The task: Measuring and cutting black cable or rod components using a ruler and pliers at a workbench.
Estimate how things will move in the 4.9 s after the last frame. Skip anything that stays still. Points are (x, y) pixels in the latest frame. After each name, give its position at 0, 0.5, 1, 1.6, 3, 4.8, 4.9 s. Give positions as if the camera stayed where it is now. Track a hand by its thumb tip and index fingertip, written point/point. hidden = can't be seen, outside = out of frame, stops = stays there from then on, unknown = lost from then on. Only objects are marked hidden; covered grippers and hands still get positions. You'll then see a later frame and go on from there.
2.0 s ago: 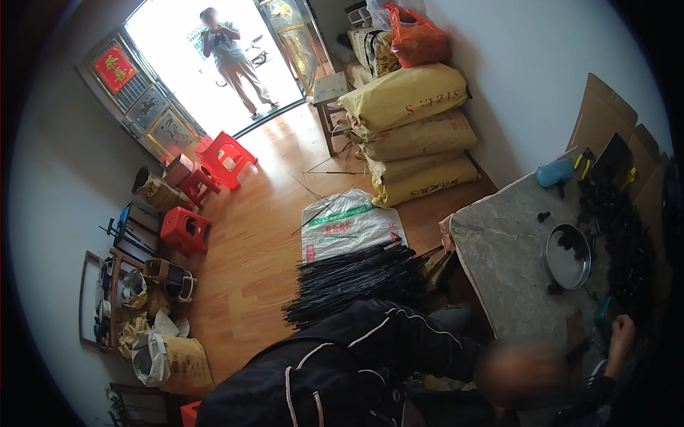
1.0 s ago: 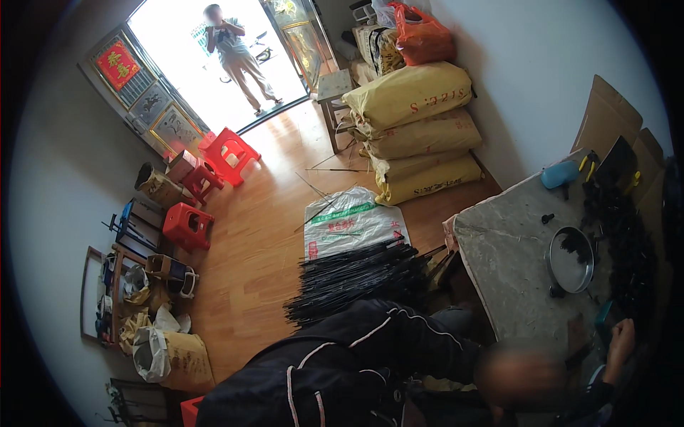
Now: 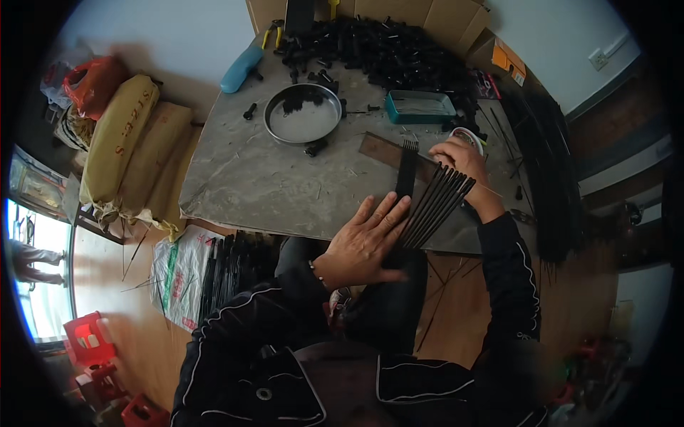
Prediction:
bundle of black umbrella ribs: (411, 219) (419, 224) (422, 224) hidden (418, 225) (425, 231) (424, 231)
right hand: (440, 153)/(437, 148) (455, 168)/(448, 158) (457, 170)/(448, 161) (456, 165)/(447, 157) (438, 157)/(434, 153) (436, 98)/(437, 96) (438, 96)/(439, 94)

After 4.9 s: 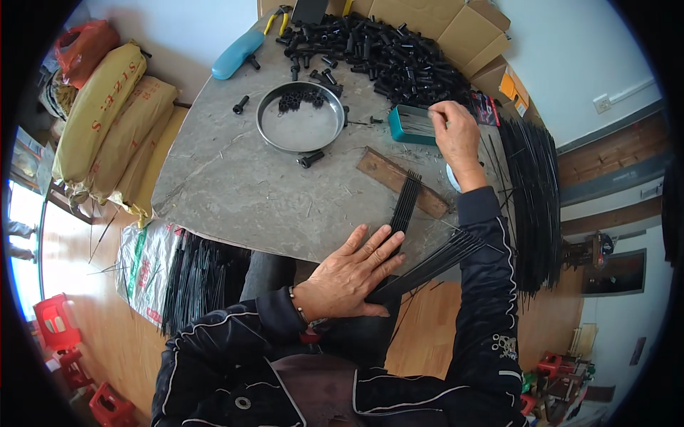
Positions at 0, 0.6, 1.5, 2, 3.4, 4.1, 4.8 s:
bundle of black umbrella ribs: (404, 254) hidden hidden (397, 256) (307, 169) (324, 348) (397, 249)
thin silver wire: (423, 112) (415, 179) (411, 176) (410, 177) hidden hidden hidden
right hand: (432, 112)/(434, 110) (422, 178)/(420, 176) (424, 176)/(422, 174) (421, 176)/(421, 172) (376, 259)/(372, 231) (333, 357)/(328, 350) (317, 318)/(313, 295)

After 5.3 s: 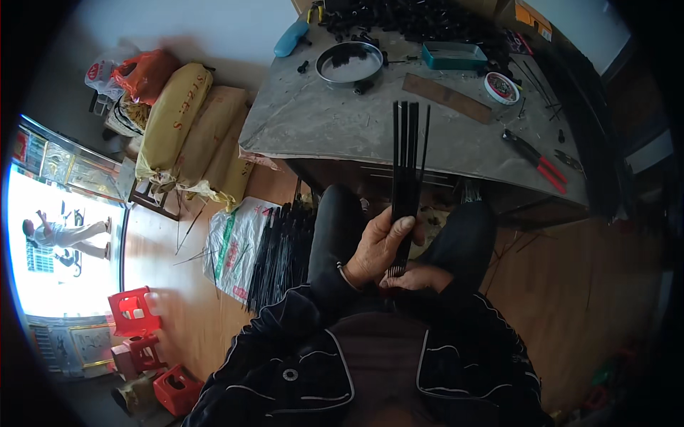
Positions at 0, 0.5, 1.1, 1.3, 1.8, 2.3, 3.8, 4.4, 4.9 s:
bundle of black umbrella ribs: (405, 208) (435, 229) (419, 254) (418, 252) (412, 266) (421, 251) (432, 251) (408, 254) (409, 252)
black plastic tubular runner: hidden hidden hidden hidden hidden hidden (424, 39) (379, 176) (379, 174)
thin silver wire: hidden hidden (407, 192) (452, 195) hidden hidden hidden (431, 195) (433, 195)
thin silver wire: hidden hidden (446, 206) (452, 204) hidden hidden hidden (410, 202) (411, 199)
left hand: (413, 223)/(422, 223) (446, 212)/(458, 220) (435, 212)/(441, 202) (431, 207)/(442, 197) (433, 219)/(446, 203) (387, 50)/(387, 54) (440, 54)/(436, 56) (401, 180)/(406, 176) (403, 174)/(407, 172)
right hand: (383, 284)/(381, 287) (482, 189)/(457, 180) (460, 199)/(457, 193) (468, 195)/(469, 198) (422, 256)/(411, 242) (423, 226)/(410, 220) (437, 221)/(424, 217) (415, 220)/(405, 215) (415, 220)/(406, 210)

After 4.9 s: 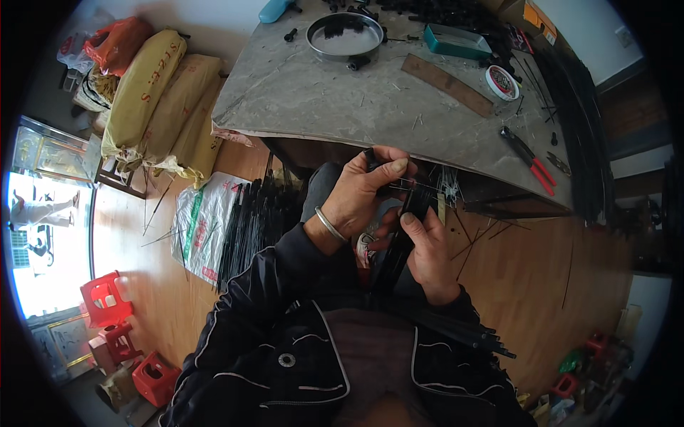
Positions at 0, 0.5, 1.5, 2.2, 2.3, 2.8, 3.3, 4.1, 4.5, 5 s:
black plastic tubular runner: (371, 159) (376, 157) (359, 175) (369, 184) (370, 188) (374, 185) (423, 144) (428, 159) (428, 163) (419, 161)
thin silver wire: (404, 189) (431, 198) (427, 202) hidden hidden hidden hidden hidden hidden hidden
left hand: (398, 162)/(402, 159) (404, 164)/(407, 160) (397, 194)/(395, 184) (394, 200)/(395, 188) (398, 205)/(398, 192) (398, 188)/(402, 184) (431, 154)/(438, 150) (429, 163)/(439, 152) (428, 167)/(437, 157) (417, 163)/(425, 157)
right hand: (408, 212)/(397, 200) (408, 214)/(398, 205) (397, 218)/(396, 213) (393, 224)/(381, 224) (394, 227)/(380, 228) (401, 217)/(404, 198) (405, 213)/(409, 195) (414, 209)/(412, 203) stops

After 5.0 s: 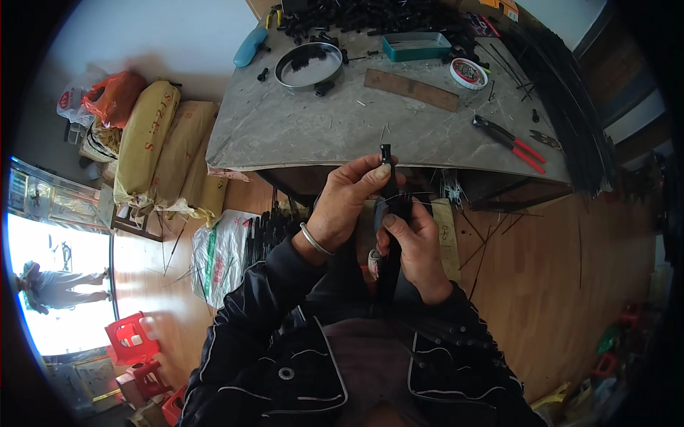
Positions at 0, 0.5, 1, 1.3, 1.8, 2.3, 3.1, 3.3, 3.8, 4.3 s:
bundle of black umbrella ribs: (390, 258) (391, 259) (391, 260) (392, 261) (391, 260) (393, 259) (395, 261) (396, 259) (390, 248) (363, 238)
black plastic tubular runner: (388, 168) (391, 170) (388, 166) (388, 169) (386, 172) (389, 174) (389, 187) (391, 182) (400, 161) (376, 162)
left hand: (385, 169)/(395, 162) (388, 170)/(397, 165) (377, 158)/(391, 153) (383, 167)/(392, 162) (381, 169)/(394, 164) (391, 208)/(385, 187) (388, 225)/(399, 200) (383, 225)/(399, 195) (406, 217)/(391, 176) (377, 198)/(373, 174)
right hand: (388, 216)/(387, 210) (386, 216)/(387, 210) (385, 218)/(384, 209) (384, 218)/(384, 211) (386, 217)/(387, 206) (387, 219)/(385, 209) (388, 235)/(374, 216) (390, 230)/(378, 217) (390, 200)/(389, 181) (375, 209)/(383, 203)

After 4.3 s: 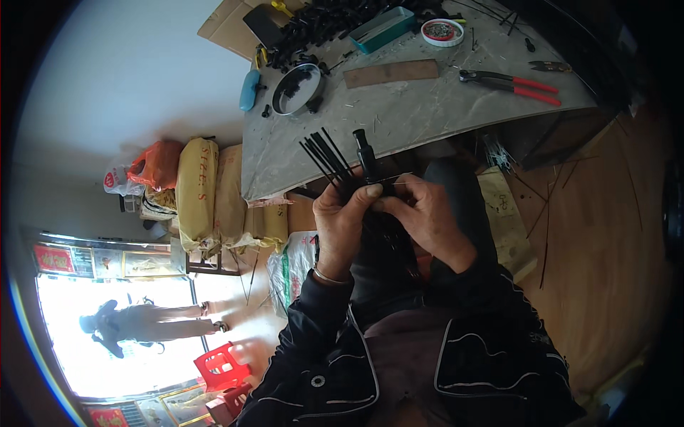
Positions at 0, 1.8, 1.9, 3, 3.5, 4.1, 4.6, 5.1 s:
bundle of black umbrella ribs: (374, 230) (376, 224) (375, 224) (376, 216) (381, 218) stops
red-handled pincer pliers: (510, 84) (510, 84) (510, 84) (510, 84) (510, 84) (499, 80) (443, 176) (441, 181)
left hand: (373, 189)/(365, 168) (362, 179)/(385, 171) (362, 178)/(386, 171) (355, 164)/(376, 165) (367, 172)/(382, 163) (372, 169)/(389, 177) (369, 164)/(390, 168) (372, 166)/(390, 169)
right hand: (381, 200)/(388, 191) (365, 207)/(374, 189) (364, 207)/(371, 188) (389, 184)/(389, 180) (415, 164)/(415, 164) (507, 86)/(515, 81) (459, 183)/(461, 166) (458, 207)/(457, 182)

